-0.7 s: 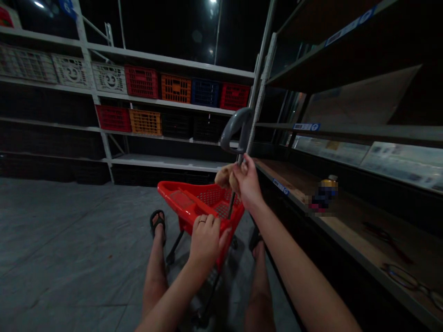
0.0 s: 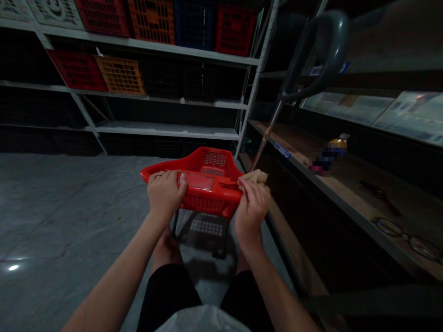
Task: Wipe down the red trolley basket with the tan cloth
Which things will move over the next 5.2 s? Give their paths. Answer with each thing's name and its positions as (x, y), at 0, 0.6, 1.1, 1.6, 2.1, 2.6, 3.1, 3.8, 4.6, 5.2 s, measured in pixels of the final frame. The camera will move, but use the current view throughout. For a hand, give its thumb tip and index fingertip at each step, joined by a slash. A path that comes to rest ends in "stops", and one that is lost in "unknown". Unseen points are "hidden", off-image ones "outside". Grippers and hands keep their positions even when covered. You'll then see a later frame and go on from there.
red shopping trolley: (202, 184) (210, 190) (214, 183) (216, 180) (216, 173) (215, 168) (211, 170) (210, 172) (209, 174) (208, 169)
tan cloth: (255, 179) (254, 183) (266, 179) (249, 171) (263, 159) (257, 155) (261, 151) (253, 159) (244, 171) (239, 154)
left hand: (183, 176)/(180, 177) (197, 183)/(189, 185) (213, 183)/(204, 185) (218, 189)/(214, 181) (235, 190)/(227, 195) (246, 185)/(240, 183) (250, 182)/(243, 185) (222, 176)/(222, 184) (236, 190)/(235, 179) (243, 190)/(242, 181)
right hand: (244, 192)/(236, 180) (246, 197)/(242, 190) (259, 188)/(254, 181) (250, 189)/(243, 178) (261, 170)/(254, 167) (265, 164)/(254, 163) (267, 155)/(259, 155) (258, 163)/(247, 162) (243, 190)/(236, 178) (241, 156)/(240, 158)

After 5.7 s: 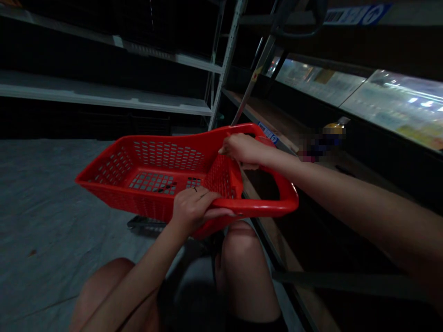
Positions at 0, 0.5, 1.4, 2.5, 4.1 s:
red shopping trolley: (180, 183) (190, 172) (200, 156) (201, 155) (192, 165)
tan cloth: (226, 150) (240, 173) (239, 155) (217, 173) (155, 227)
left hand: (228, 208)/(216, 200) (215, 183)/(199, 182) (202, 173)/(210, 165) (182, 183)/(180, 179) (171, 187)/(175, 184)
right hand: (229, 152)/(224, 155) (239, 182)/(229, 172) (236, 161)/(245, 148) (221, 170)/(225, 165) (160, 214)/(164, 212)

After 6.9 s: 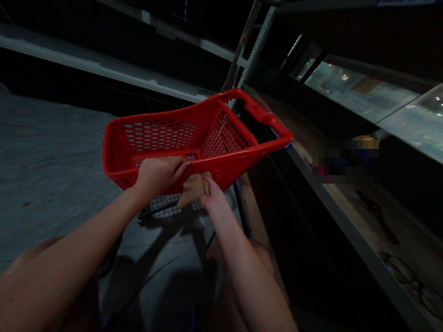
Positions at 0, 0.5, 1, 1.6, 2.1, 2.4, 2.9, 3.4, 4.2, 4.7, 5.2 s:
red shopping trolley: (190, 150) (192, 153) (192, 151) (189, 148) (185, 143) (187, 139) (187, 137) (184, 133) (187, 136) (194, 137) (200, 138)
tan cloth: hidden (263, 162) (218, 188) (187, 192) (230, 141) (213, 174) (208, 139) (172, 181) (170, 196) (197, 185) (228, 173)
left hand: (187, 164)/(180, 165) (187, 167)/(181, 167) (176, 167)/(172, 163) (142, 169)/(140, 170) (156, 168)/(154, 169) (158, 167)/(167, 161) (158, 167)/(156, 168) (154, 162)/(153, 165) (158, 169)/(159, 164) (181, 175)/(172, 172) (179, 170)/(173, 166)

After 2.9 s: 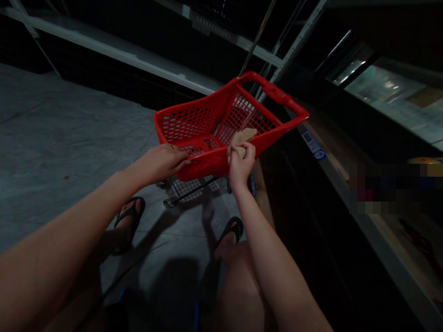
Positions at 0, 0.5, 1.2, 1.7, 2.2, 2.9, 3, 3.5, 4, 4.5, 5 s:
red shopping trolley: (220, 136) (218, 132) (219, 134) (227, 136) (233, 138) (228, 134) (229, 132) (221, 130) (208, 121) (193, 120) (188, 119)
tan cloth: (242, 140) (197, 177) (194, 191) (223, 185) (258, 177) (246, 179) (254, 172) (228, 190) (232, 176) (221, 180) (202, 184)
left hand: (190, 162)/(186, 163) (186, 157)/(183, 160) (188, 165)/(188, 159) (209, 173)/(200, 168) (207, 168)/(201, 163) (207, 163)/(201, 161) (214, 171)/(208, 168) (216, 169)/(209, 167) (216, 169)/(210, 169) (204, 163)/(206, 161) (204, 164)/(202, 163)
right hand: (237, 150)/(238, 146) (202, 165)/(209, 173) (208, 180)/(210, 178) unknown

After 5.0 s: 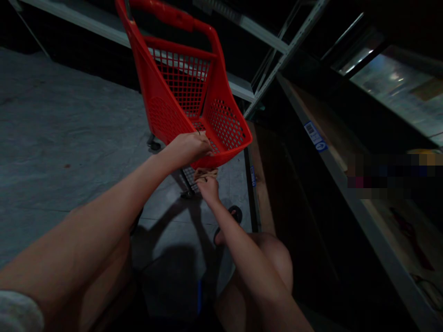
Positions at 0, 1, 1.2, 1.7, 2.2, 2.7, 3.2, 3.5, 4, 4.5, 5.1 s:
red shopping trolley: (194, 107) (172, 103) (168, 106) (157, 111) (168, 114) (172, 111) (175, 113) (175, 114) (175, 117) stops
tan cloth: (206, 173) (226, 162) (235, 147) (214, 160) (210, 158) (211, 140) (188, 161) (207, 129) (178, 171) (220, 142) (223, 148)
left hand: (209, 153)/(207, 153) (204, 139)/(206, 135) (205, 140)/(209, 138) (204, 143)/(213, 140) (199, 140)/(212, 135) (175, 118)/(167, 117) (180, 124)/(173, 123) (182, 126)/(176, 126) (186, 131)/(181, 130) stops
right hand: (198, 183)/(200, 183) (236, 157)/(242, 156) (230, 159)/(227, 155) (219, 166)/(213, 162) (201, 170)/(199, 171) (210, 150)/(204, 142) (193, 165)/(185, 161) (211, 142)/(203, 133) (183, 175)/(175, 177) (221, 148)/(214, 147) (224, 154)/(218, 156)

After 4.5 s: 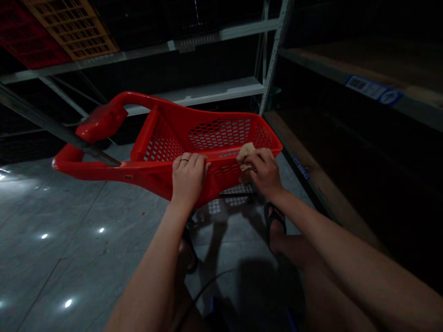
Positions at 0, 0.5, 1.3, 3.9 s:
red shopping trolley: (197, 155) (199, 154) (199, 156) (216, 183)
left hand: (209, 163)/(206, 162) (208, 163)/(205, 162) (209, 161)/(206, 161) (183, 219)/(167, 214)
right hand: (248, 161)/(242, 162) (254, 164)/(250, 168) unknown

